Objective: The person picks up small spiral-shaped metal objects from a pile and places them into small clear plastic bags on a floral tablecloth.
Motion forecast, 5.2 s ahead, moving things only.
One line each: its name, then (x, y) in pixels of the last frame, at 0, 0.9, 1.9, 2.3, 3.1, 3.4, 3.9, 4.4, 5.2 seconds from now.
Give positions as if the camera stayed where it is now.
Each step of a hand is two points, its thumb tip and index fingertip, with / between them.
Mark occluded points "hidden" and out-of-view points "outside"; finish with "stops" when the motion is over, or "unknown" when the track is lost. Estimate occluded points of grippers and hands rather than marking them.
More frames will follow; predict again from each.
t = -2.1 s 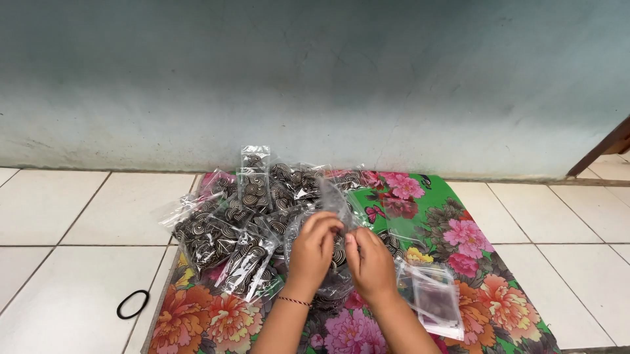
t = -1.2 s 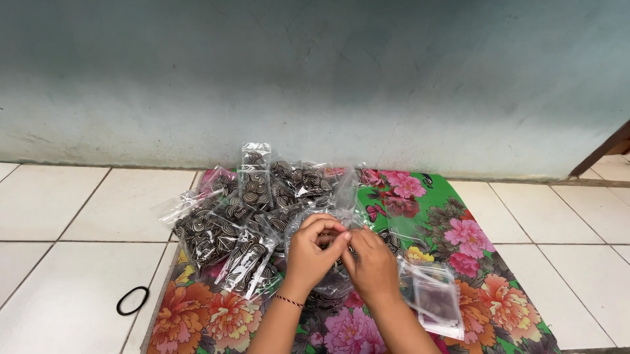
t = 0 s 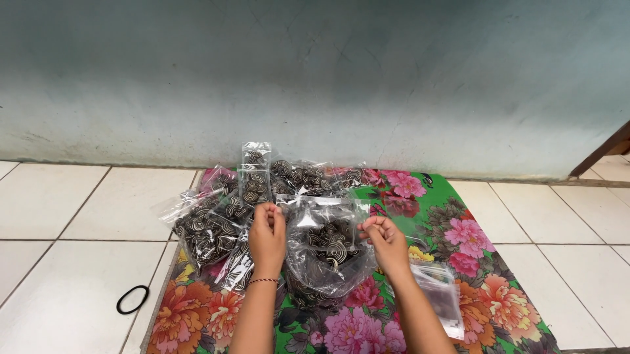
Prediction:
small clear plastic zip bag: (322, 218) (324, 221) (335, 231) (332, 234) (330, 235) (336, 230) (335, 227) (337, 233) (331, 234)
left hand: (278, 211)/(278, 212) (289, 212)/(287, 213) (299, 220)/(302, 225) (292, 216)/(297, 225) (288, 213)/(299, 211) (300, 220)/(306, 216) (308, 220)/(309, 219) (299, 210)/(302, 210) (288, 202)/(292, 214)
right hand: (364, 227)/(364, 222) (356, 235)/(358, 223) (351, 260)/(343, 247) (362, 270)/(356, 262) (350, 270)/(337, 257) (365, 261)/(348, 252) (359, 264)/(346, 244) (341, 267)/(332, 245) (337, 275)/(329, 255)

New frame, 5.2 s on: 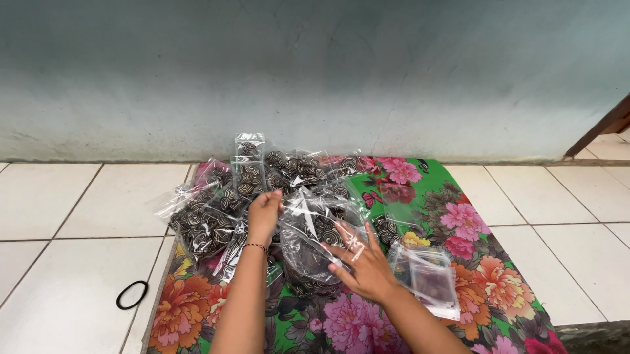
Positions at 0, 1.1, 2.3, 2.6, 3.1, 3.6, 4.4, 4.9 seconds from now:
small clear plastic zip bag: (323, 222) (328, 223) (327, 229) (334, 223) (334, 216) (334, 225) (333, 233) (322, 223)
left hand: (279, 192)/(283, 204) (293, 206)/(293, 207) (281, 199)/(291, 203) (300, 211)/(301, 201) (294, 208)/(302, 201) (296, 209)/(298, 209) (291, 204)/(296, 209) (276, 197)/(280, 195)
right hand: (329, 263)/(322, 243) (329, 272)/(320, 245) (344, 266)/(336, 242) (360, 254)/(346, 236) (372, 242)/(360, 220) (351, 266)/(347, 232) (356, 263)/(353, 230) (345, 273)/(343, 248)

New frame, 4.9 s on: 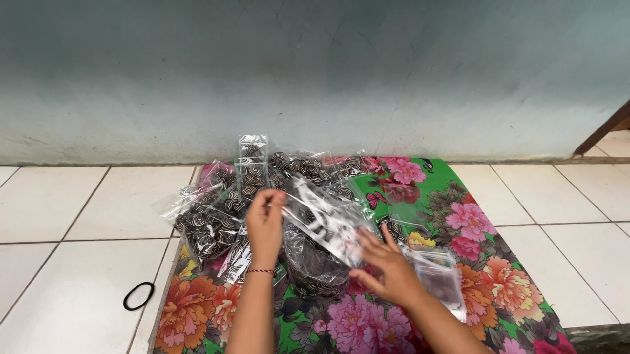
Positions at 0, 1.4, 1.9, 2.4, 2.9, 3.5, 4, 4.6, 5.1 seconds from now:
small clear plastic zip bag: (327, 222) (336, 193) (338, 201) (342, 199) (333, 189) (345, 188) (355, 197) (338, 195) (335, 201)
left hand: (281, 196)/(285, 194) (332, 219)/(333, 221) (313, 212)/(314, 214) (321, 217)/(323, 218) (319, 211)/(316, 206) (324, 218)/(333, 212) (316, 220)/(322, 196) (295, 215)/(291, 187) (291, 214)/(290, 187)
right hand: (351, 273)/(348, 247) (340, 219)/(340, 216) (346, 221)/(350, 213) (343, 218)/(343, 217) (332, 225)/(334, 228) (336, 222)/(338, 225) (328, 225)/(330, 226) (379, 201)/(391, 185) (378, 204)/(379, 201)

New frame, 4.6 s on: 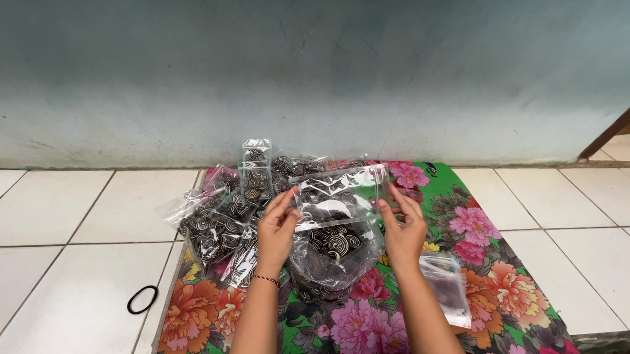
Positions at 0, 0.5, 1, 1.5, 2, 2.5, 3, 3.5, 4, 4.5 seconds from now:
small clear plastic zip bag: (340, 197) (337, 203) (337, 212) (336, 214) (331, 214) (332, 214) (330, 218) (328, 216) (329, 216) (334, 219)
left hand: (297, 217)/(293, 189) (294, 216)/(292, 190) (301, 211)/(298, 198) (294, 210)/(296, 205) (289, 203)/(289, 211) (289, 205)/(293, 207) (296, 207)/(296, 213) stops
right hand: (380, 203)/(392, 188) (379, 206)/(380, 203) (372, 218)/(371, 209) (366, 218)/(364, 211) (355, 228)/(357, 224) (370, 221)/(365, 207) (354, 234)/(346, 224) (353, 230)/(339, 225) (354, 227)/(341, 225) (358, 225)/(346, 222)

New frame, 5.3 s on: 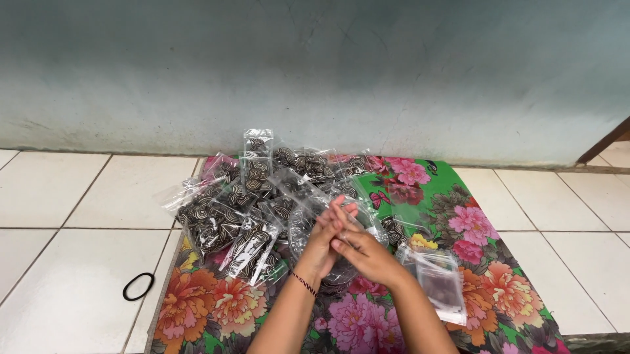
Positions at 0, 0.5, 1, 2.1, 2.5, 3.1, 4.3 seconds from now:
small clear plastic zip bag: (311, 200) (299, 205) (293, 210) (297, 210) (295, 214) (296, 207) (302, 201)
dark metal spiral ornament: hidden hidden hidden (324, 216) (300, 214) hidden (283, 188)
left hand: (342, 218)/(344, 198) (306, 201)/(316, 198) (291, 204)/(320, 200) (316, 219)/(323, 207) (278, 214)/(314, 197) (262, 213)/(314, 189) (317, 240)/(325, 186)
right hand: (329, 243)/(320, 236) (360, 223)/(351, 219) (347, 244)/(346, 224) (333, 228)/(334, 220) (352, 216)/(348, 210) (352, 223)/(347, 216) (334, 233)/(321, 227)

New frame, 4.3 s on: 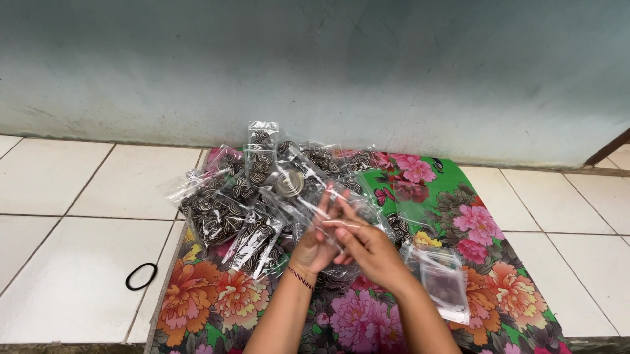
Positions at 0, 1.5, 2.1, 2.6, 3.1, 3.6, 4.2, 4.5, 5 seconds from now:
small clear plastic zip bag: (307, 197) (325, 213) (303, 197) (291, 205) (305, 217) (303, 211) (313, 218) stops
dark metal spiral ornament: (288, 183) (292, 216) (265, 213) (258, 218) (277, 224) (272, 224) (280, 229) stops
left hand: (322, 238)/(331, 183) (295, 202)/(290, 202) (266, 197)/(259, 190) (261, 203)/(254, 195) (281, 206)/(276, 200) (271, 207)/(267, 201) (282, 211)/(277, 204) stops
right hand: (340, 231)/(326, 225) (360, 241)/(346, 240) (364, 218)/(354, 208) (346, 242)/(349, 221) (351, 245)/(354, 233) (361, 218)/(363, 209) (358, 218)/(359, 212) (363, 216)/(361, 219) (361, 226)/(360, 220)

